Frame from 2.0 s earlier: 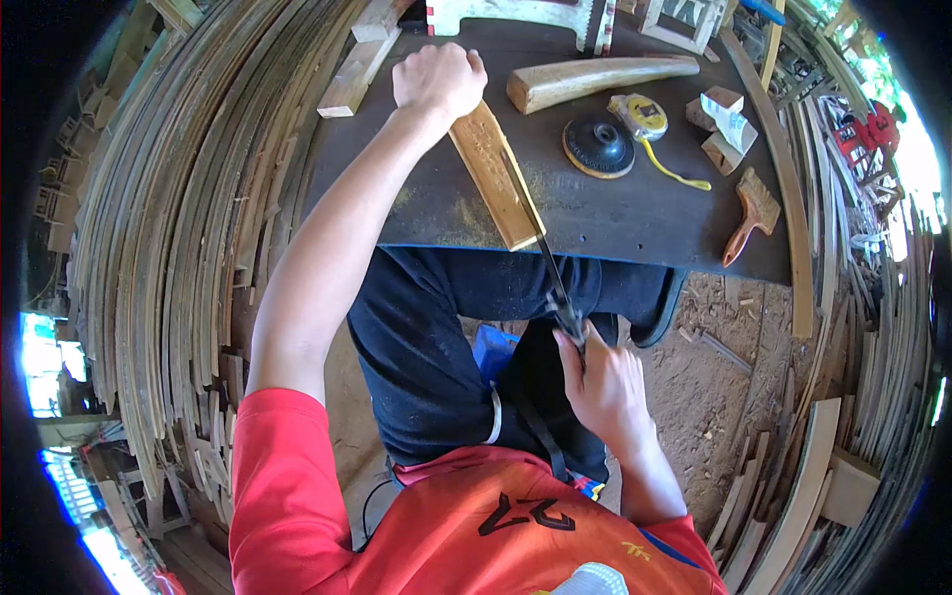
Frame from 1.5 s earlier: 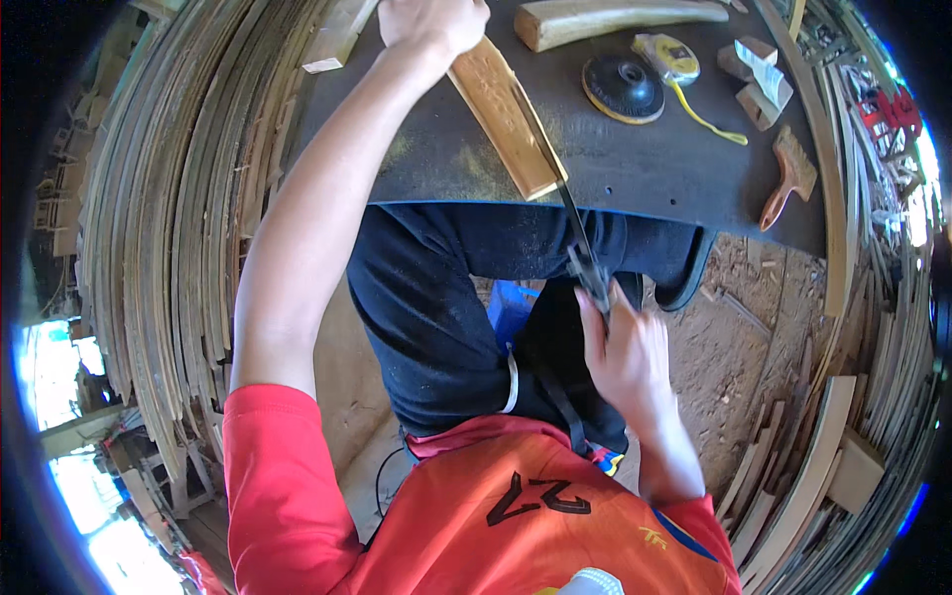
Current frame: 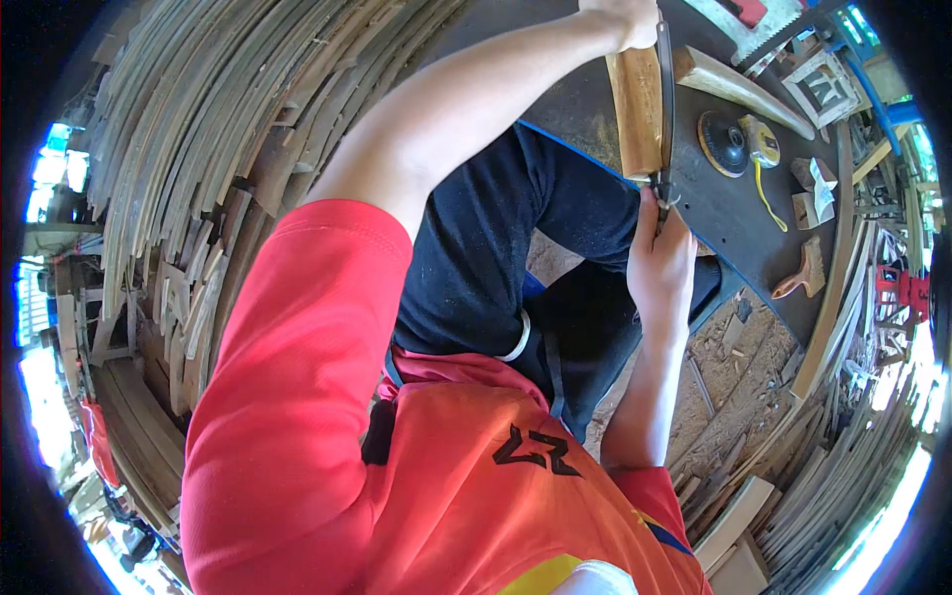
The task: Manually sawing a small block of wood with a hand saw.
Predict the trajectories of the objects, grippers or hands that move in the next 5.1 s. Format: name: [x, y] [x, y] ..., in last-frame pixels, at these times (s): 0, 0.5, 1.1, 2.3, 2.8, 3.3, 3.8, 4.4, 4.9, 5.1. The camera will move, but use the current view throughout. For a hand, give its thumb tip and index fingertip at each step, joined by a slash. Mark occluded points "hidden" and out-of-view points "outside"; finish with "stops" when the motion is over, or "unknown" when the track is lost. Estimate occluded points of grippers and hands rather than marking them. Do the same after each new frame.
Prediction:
light brown wooden block: [637, 101] [621, 104] [616, 98] [635, 111] [626, 114] [625, 105] [640, 86] [640, 86] [640, 86] [614, 90]
hand saw with black handle: [665, 156] [646, 195] [639, 226] [665, 196] [656, 227] [650, 230] [725, 282] [707, 284] [650, 219] [652, 225]
left hand: [650, 15]/[631, 16] outside [647, 2]/[618, 1] [644, 6]/[626, 4] [641, 2]/[618, 2] [651, 6]/[622, 7] outside [671, 403]/[685, 405] [670, 2]/[642, 2] [661, 6]/outside
right hand: [644, 206]/[643, 233] [627, 258]/[632, 275] [621, 278]/[625, 276] [632, 266]/[635, 279] [629, 276]/[630, 293] [629, 277]/[634, 296] [680, 330]/[683, 336] [662, 335]/[673, 329] [632, 290]/[645, 300] [635, 300]/[646, 316]

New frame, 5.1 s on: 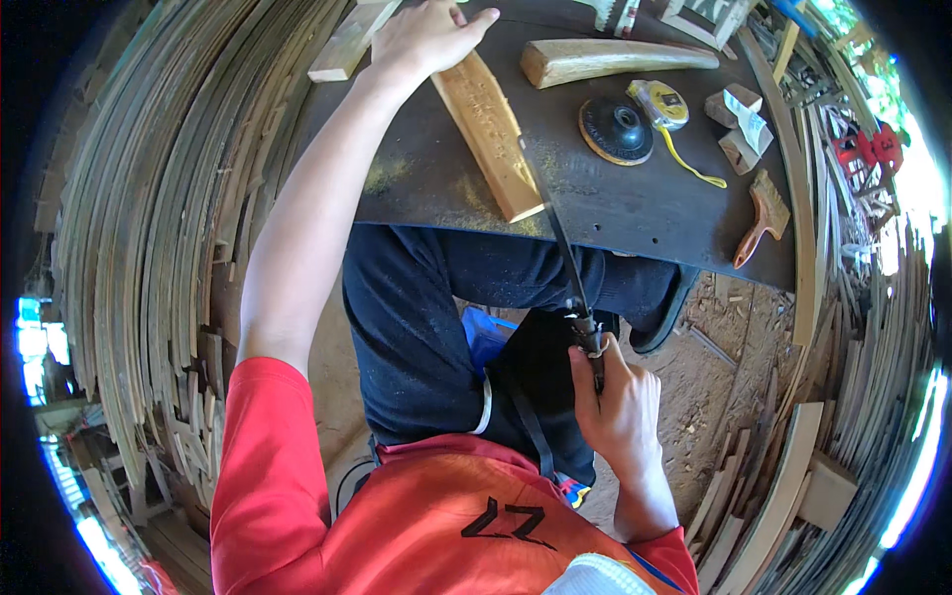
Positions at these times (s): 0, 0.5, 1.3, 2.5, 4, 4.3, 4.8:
hand saw with black handle: [568, 265] [531, 222] [548, 222] [546, 210] [585, 359] [590, 331] [594, 269]
left hand: [494, 11]/[451, 26] [480, 21]/[449, 39] [482, 16]/[447, 29] [490, 21]/[463, 32] [483, 5]/[450, 27] [491, 60]/[464, 39] [489, 216]/[484, 150]
right hand: [575, 353]/[594, 362] [545, 290]/[567, 300] [545, 300]/[566, 300] [542, 292]/[565, 309] [582, 436]/[596, 432] [571, 413]/[596, 408] [594, 368]/[603, 350]

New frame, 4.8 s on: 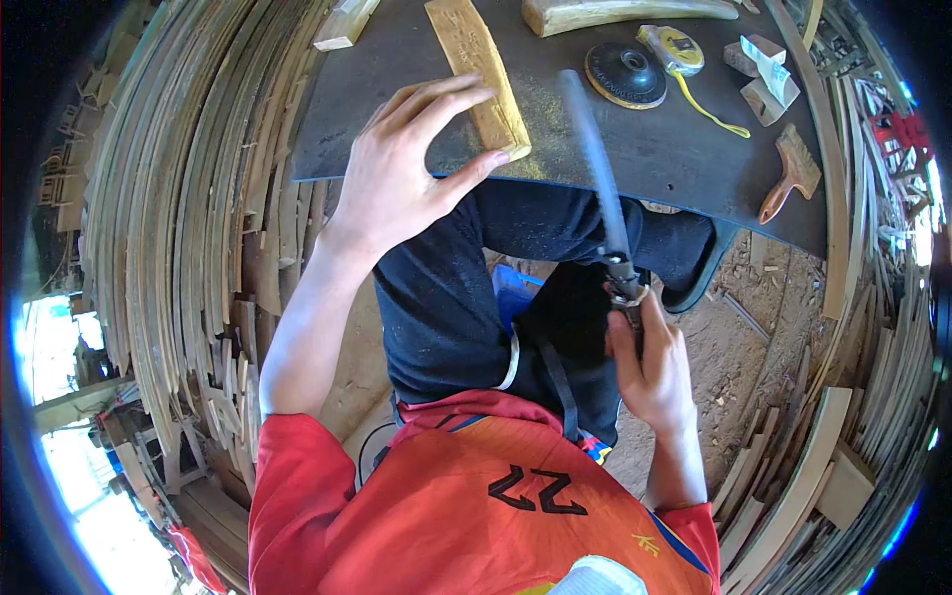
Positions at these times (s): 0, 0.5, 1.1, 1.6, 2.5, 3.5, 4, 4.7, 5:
light brown wooden block: [480, 71] [485, 76] [492, 83] [519, 84] [513, 99] [515, 96] [518, 99] [529, 108] [531, 103]
hand saw with black handle: [611, 216] [549, 190] [554, 187] [571, 205] [565, 209] [555, 190] [545, 177] [553, 176] [558, 173]
left hand: [496, 161]/[486, 96] [497, 155]/[474, 83] outside outside outside stops
right hand: [612, 320]/[623, 302] [557, 286]/[576, 270] [566, 291]/[592, 272] [575, 313]/[600, 312] [559, 316]/[588, 304] [548, 293]/[575, 285] [542, 273]/[565, 265] [545, 264]/[573, 252] [553, 267]/[580, 251]

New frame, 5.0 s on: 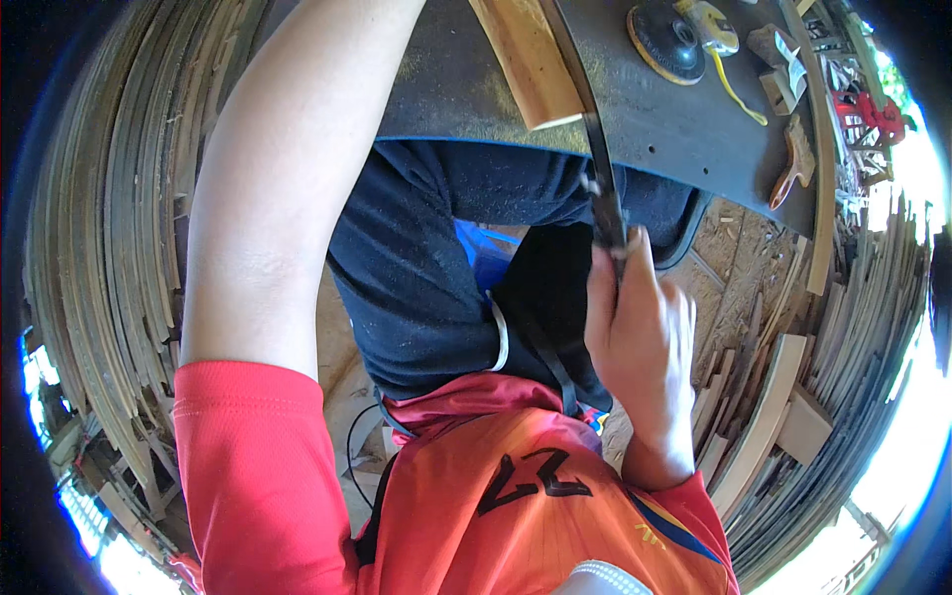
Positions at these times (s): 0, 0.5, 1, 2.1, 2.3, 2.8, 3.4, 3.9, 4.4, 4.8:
light brown wooden block: [525, 51] [557, 62] [557, 67] [512, 43] [517, 35] [531, 33] [526, 32] [514, 30] [517, 32] [525, 28]
hand saw with black handle: [598, 144] [631, 159] [636, 135] [595, 126] [616, 171] [617, 151] [616, 174] [600, 149] stops
right hand: [592, 254]/[618, 235] [612, 269]/[643, 238] [622, 232]/[647, 201] [607, 234]/[635, 208] [623, 275]/[648, 248] [620, 265]/[639, 252] [620, 277]/[635, 270] [601, 255]/[630, 233] [602, 262]/[627, 253] [602, 268]/[626, 257]

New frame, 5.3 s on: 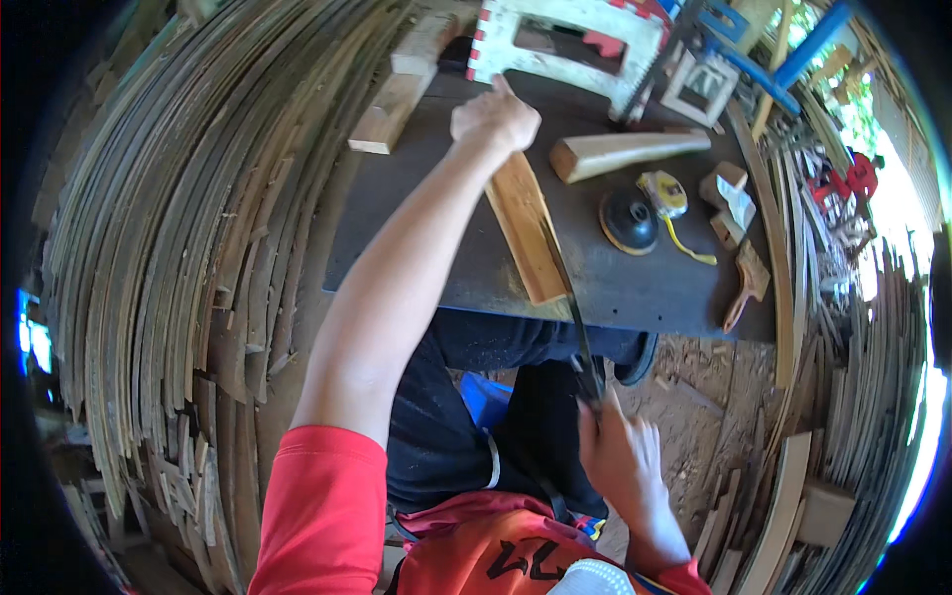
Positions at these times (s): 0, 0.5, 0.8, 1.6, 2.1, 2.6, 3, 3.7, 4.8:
light brown wooden block: [524, 223] [505, 222] [506, 222] [510, 211] [505, 211] [507, 210] [503, 211] [514, 210] [471, 206]
hand saw with black handle: [580, 330] [559, 320] [551, 296] [554, 312] [557, 315] [567, 338] [552, 325] [560, 338] [656, 329]
left hand: [509, 114]/[484, 80] [496, 109]/[471, 79] [501, 107]/[473, 84] [498, 106]/[481, 95] [499, 109]/[480, 88] [502, 108]/[479, 81] [497, 106]/[475, 76] [504, 108]/[484, 90] [557, 278]/[479, 216]
right hand: [574, 406]/[597, 386] [560, 401]/[584, 380] [552, 379]/[576, 358] [558, 396]/[581, 387] [560, 394]/[580, 376] [561, 411]/[582, 392] [546, 402]/[574, 382] [558, 422]/[583, 401] [630, 415]/[644, 406]

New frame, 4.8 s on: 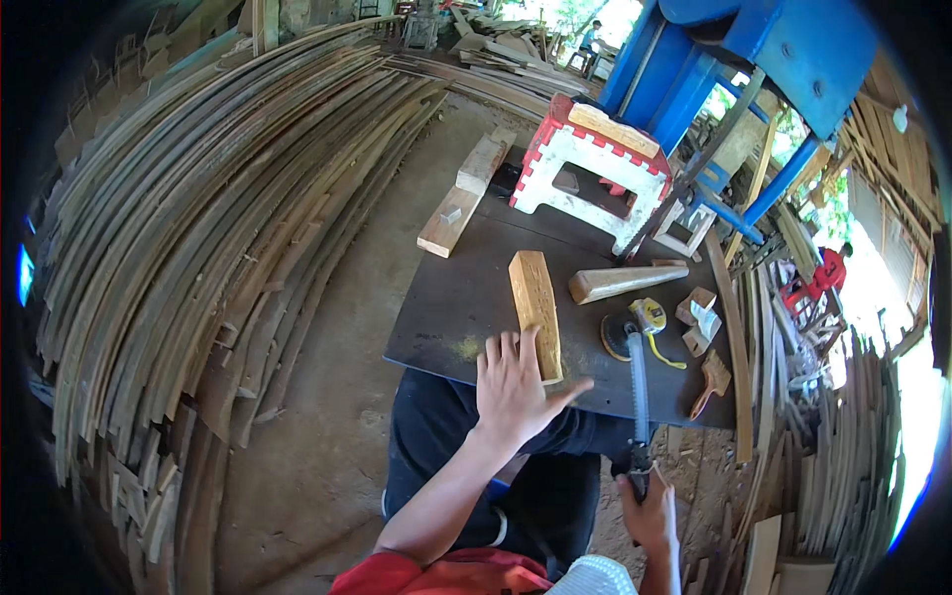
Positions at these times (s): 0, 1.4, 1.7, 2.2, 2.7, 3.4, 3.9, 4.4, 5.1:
light brown wooden block: [537, 314] [512, 308] [517, 307] [536, 306] [550, 350] [570, 350] [570, 350] [570, 350] [560, 347]
hand saw with black handle: [641, 416] [634, 422] [625, 420] [634, 421] [633, 428] [615, 378] [620, 379] [621, 394] [599, 398]
left hand: [578, 373]/[530, 321] [471, 341]/[481, 322] [528, 333]/[502, 276] [555, 323]/[558, 288] [551, 379]/[583, 351] [612, 547]/[623, 541] [642, 512]/[637, 514] [484, 313]/[472, 289] [515, 274]/[507, 273]
right hand: [620, 480]/[629, 475] [617, 483]/[627, 481] [609, 478]/[620, 472] [614, 482]/[624, 476] [613, 484]/[624, 470] [608, 436]/[620, 433] [604, 438]/[619, 433] [607, 451]/[619, 444] [576, 452]/[577, 454]

